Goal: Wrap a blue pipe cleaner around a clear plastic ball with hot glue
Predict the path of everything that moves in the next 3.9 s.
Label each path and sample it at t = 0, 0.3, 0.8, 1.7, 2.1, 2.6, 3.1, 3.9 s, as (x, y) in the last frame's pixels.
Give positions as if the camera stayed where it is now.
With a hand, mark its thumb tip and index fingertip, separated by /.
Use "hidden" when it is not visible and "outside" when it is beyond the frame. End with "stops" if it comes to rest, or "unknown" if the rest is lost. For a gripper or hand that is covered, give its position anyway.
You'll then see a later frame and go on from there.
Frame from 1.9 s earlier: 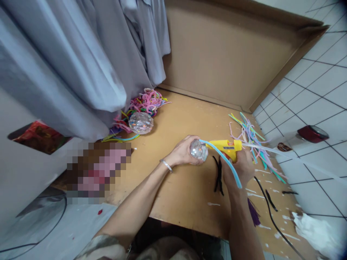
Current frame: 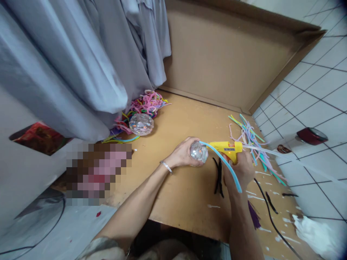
blue pipe cleaner: (226, 160) (225, 160) (224, 160) (216, 158) (216, 155) (227, 154) (229, 160) (219, 164)
yellow hot glue gun: (229, 148) (229, 149) (230, 148) (228, 148) (224, 145) (221, 150) stops
right hand: (228, 155)/(230, 153) (228, 154)/(229, 154) (228, 154)/(230, 154) (224, 151)/(227, 159) (224, 153)/(226, 150) (216, 150)/(218, 142) (211, 149)/(206, 146) (208, 151)/(201, 148)

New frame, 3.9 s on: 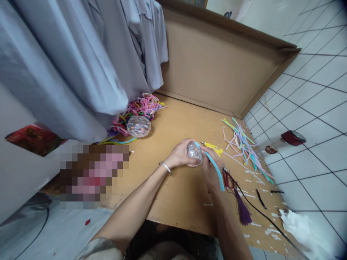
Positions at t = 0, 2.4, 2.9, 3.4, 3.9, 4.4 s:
blue pipe cleaner: (214, 163) (203, 171) (203, 171) (204, 171) stops

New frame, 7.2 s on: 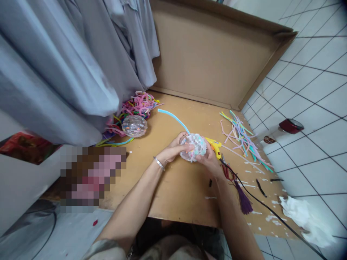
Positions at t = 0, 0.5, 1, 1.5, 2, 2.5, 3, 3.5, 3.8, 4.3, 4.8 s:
clear plastic ball: (193, 147) (188, 142) (190, 146) stops
blue pipe cleaner: (175, 117) (167, 113) (189, 128) (196, 132) (200, 137) (201, 139) (203, 138) (205, 141) (207, 144) stops
yellow hot glue gun: (215, 146) (215, 146) (213, 143) (221, 135) (216, 135) (214, 136) stops
left hand: (196, 148)/(191, 138) (189, 139)/(185, 134) (195, 149)/(186, 135) (195, 152)/(187, 136) (196, 154)/(189, 137) stops
right hand: (196, 156)/(199, 135) (218, 139)/(218, 139) (210, 145)/(218, 147) (218, 139)/(227, 138) (213, 142)/(220, 139) (213, 142)/(220, 140) stops

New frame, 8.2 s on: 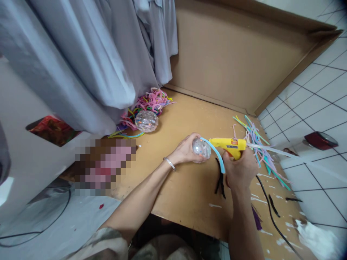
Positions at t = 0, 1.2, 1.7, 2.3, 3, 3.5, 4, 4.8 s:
blue pipe cleaner: (217, 151) (219, 153) (218, 154) (218, 154) (218, 154) (218, 155) (218, 155) (211, 147)

